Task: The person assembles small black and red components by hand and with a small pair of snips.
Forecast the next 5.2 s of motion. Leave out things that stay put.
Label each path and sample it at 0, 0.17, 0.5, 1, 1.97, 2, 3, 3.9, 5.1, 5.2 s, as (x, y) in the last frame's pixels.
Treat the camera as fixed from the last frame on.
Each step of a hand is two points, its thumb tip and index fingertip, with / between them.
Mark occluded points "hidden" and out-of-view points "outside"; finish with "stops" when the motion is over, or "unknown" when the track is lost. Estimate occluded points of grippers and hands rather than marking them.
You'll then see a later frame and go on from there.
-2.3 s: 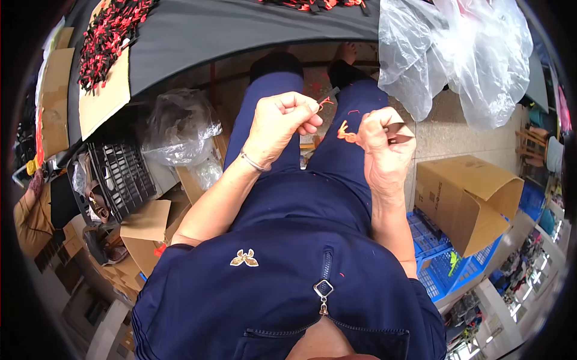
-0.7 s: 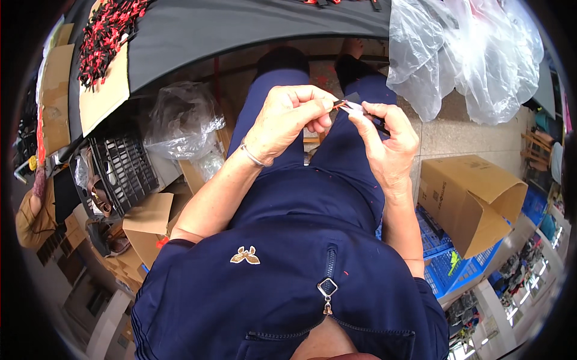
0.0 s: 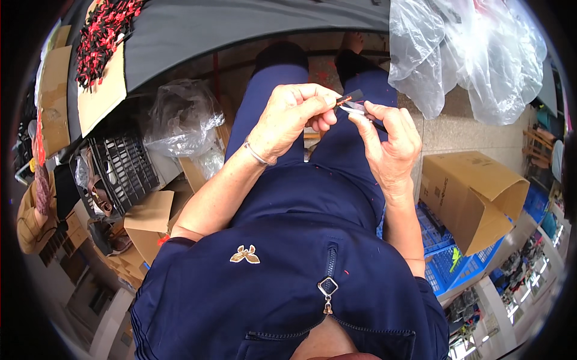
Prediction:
small thread snips: (364, 112) (365, 112) (363, 111) (376, 109) (369, 88) (370, 88) (364, 74) (370, 93) (386, 94) (378, 105)
black and red fabric tab: hidden hidden hidden hidden hidden hidden (345, 50) (356, 81) (334, 85) (340, 84)
left hand: (332, 97)/(340, 102) (333, 99)/(340, 104) (330, 97)/(340, 103) (332, 99)/(341, 104) outside outside (323, 60)/(330, 57) (336, 84)/(340, 87) (317, 88)/(322, 92) (322, 88)/(327, 92)
right hand: (357, 116)/(370, 110) (357, 116)/(371, 109) (354, 115)/(368, 108) (368, 110)/(379, 103) (360, 89)/(366, 82) (360, 88)/(367, 81) (351, 77)/(369, 62) (362, 97)/(375, 90) (382, 99)/(390, 90) (365, 105)/(376, 97)

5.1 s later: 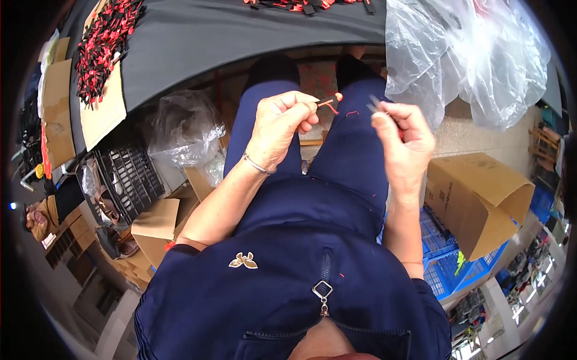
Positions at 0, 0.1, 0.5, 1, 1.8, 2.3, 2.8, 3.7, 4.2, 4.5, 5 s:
small thread snips: (380, 110) (373, 122) (363, 120) (375, 114) (367, 107) (376, 108) (365, 126) (372, 98) (369, 90) (375, 82) (373, 74)
black and red fabric tab: (327, 101) (333, 100) (342, 110) (344, 113) (348, 119) (351, 115) (346, 103) hidden hidden hidden hidden
black and red fabric tab: hidden hidden hidden hidden hidden hidden hidden hidden (256, 3) (252, 12) (328, 78)
left hand: (310, 105)/(316, 109) (315, 105)/(320, 109) (327, 111)/(334, 114) (328, 115)/(334, 114) (334, 119)/(340, 114) (341, 127)/(343, 124) (334, 118)/(336, 120) (148, 34)/(157, 19) (251, 13)/(251, 2) (237, 17)/(242, 17) (310, 79)/(315, 73)
right hand: (376, 116)/(385, 106) (359, 122)/(371, 113) (355, 120)/(369, 117) (363, 116)/(375, 106) (355, 111)/(360, 101) (356, 104)/(368, 90) (355, 127)/(368, 116) (362, 99)/(370, 91) (360, 90)/(366, 84) (362, 85)/(372, 73) (355, 77)/(349, 79)

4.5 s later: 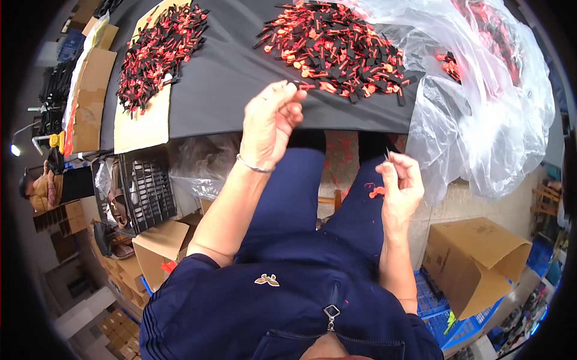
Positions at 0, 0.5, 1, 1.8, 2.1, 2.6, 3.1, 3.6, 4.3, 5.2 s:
small thread snips: (391, 163) (392, 158) (387, 166) (375, 182) (381, 177) (377, 181) (389, 181) (374, 186) (379, 176) (380, 191)
black and red fabric tab: (305, 86) (355, 157) (358, 164) (355, 174) (357, 172) (359, 172) (359, 172) (360, 181) (360, 185) (364, 173)
left hand: (292, 88)/(295, 88) (342, 157)/(345, 151) (342, 167)/(348, 167) (345, 174)/(351, 176) (345, 171)/(353, 175) (346, 171)/(353, 174) (343, 168)/(349, 172) (349, 176)/(355, 179) (350, 188)/(356, 181) (350, 179)/(353, 179)
right hand: (381, 165)/(391, 154) (377, 159)/(372, 159) (373, 170)/(379, 159) (366, 184)/(378, 177) (372, 179)/(385, 174) (371, 183)/(384, 176) (380, 184)/(386, 175) (365, 189)/(377, 182) (364, 178)/(367, 167) (370, 192)/(383, 184)

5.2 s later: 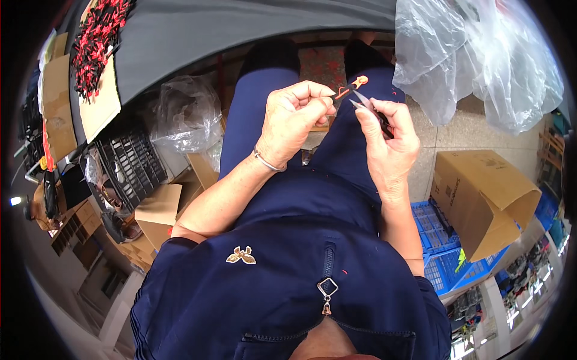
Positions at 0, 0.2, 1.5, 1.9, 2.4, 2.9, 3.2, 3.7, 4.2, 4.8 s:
small thread snips: (371, 111) (364, 112) (358, 89) (358, 93) (365, 89) (369, 69) (378, 88) (372, 97) (379, 98) (388, 111)
black and red fabric tab: hidden hidden hidden hidden outside outside (301, 27) (349, 77) (348, 80) (345, 103)
left hand: (329, 99)/(333, 99) (332, 101)/(338, 100) (190, 3)/outside outside outside outside (286, 37)/(292, 32) (334, 87)/(339, 81) (335, 91)/(340, 85) (332, 106)/(335, 99)
right hand: (358, 113)/(375, 102) (351, 113)/(367, 108) (348, 91)/(356, 84) (348, 94)/(356, 87) (358, 90)/(363, 84) (357, 72)/(367, 63) (360, 91)/(379, 78) (361, 101)/(386, 92) (364, 96)/(378, 94) (362, 104)/(360, 115)

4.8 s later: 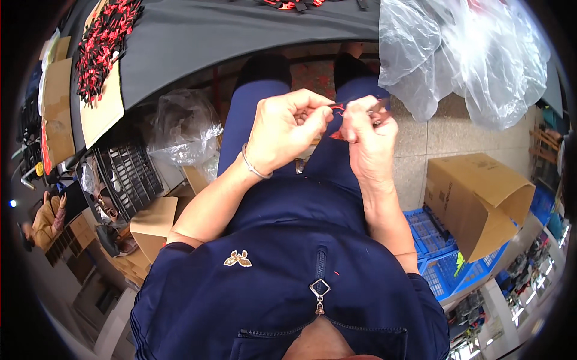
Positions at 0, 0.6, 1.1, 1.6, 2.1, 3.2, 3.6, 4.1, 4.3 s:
small thread snips: (376, 112) (355, 106) (350, 110) (363, 98) (352, 85) (351, 91) (363, 98) (370, 94) (370, 94)
black and red fabric tab: (337, 108) (333, 99) (329, 108) (291, 69) hidden hidden hidden hidden hidden
black and red fabric tab: hidden hidden hidden hidden hidden (336, 68) (344, 78) stops
left hand: (325, 111)/(328, 106) (320, 102)/(326, 100) (318, 102)/(326, 108) (274, 69)/(283, 71) (169, 2)/outside (318, 83)/(323, 83) (327, 89)/(332, 90) stops
right hand: (352, 107)/(351, 118) (349, 112)/(364, 101) (347, 115)/(361, 106) (353, 101)/(363, 93) (344, 87)/(351, 79) (338, 97)/(357, 81) (348, 100)/(364, 93) (357, 97)/(373, 89) (357, 98)/(374, 90)

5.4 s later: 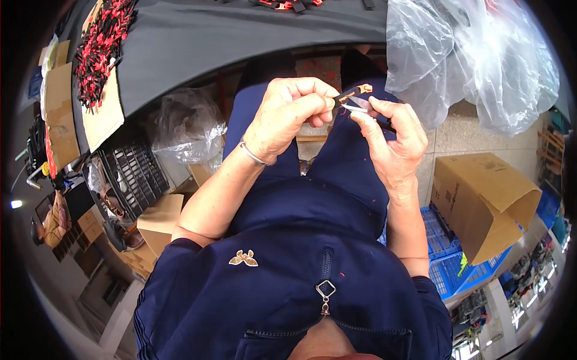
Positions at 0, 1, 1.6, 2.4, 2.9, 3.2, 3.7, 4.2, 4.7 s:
small thread snips: (369, 111) (382, 111) (387, 114) (361, 117) (358, 103) (363, 90) (361, 89) (371, 91) (376, 119)
black and red fabric tab: (350, 94) (344, 119) (343, 104) (348, 102) (306, 77) hidden hidden hidden hidden
black and red fabric tab: hidden hidden hidden hidden hidden hidden outside (270, 36) (351, 106)
left hand: (331, 99)/(339, 102) (321, 124)/(330, 117) (321, 113)/(328, 111) (330, 109)/(337, 109) (287, 86)/(293, 82) (127, 35)/(140, 16) outside (265, 36)/(274, 29) (335, 115)/(341, 109)
right hand: (358, 114)/(374, 103) (356, 114)/(357, 108) (363, 118)/(382, 98) (353, 119)/(367, 116) (347, 107)/(360, 99) (351, 91)/(361, 83) (349, 90)/(359, 74) (357, 97)/(372, 84) (367, 124)/(391, 115)

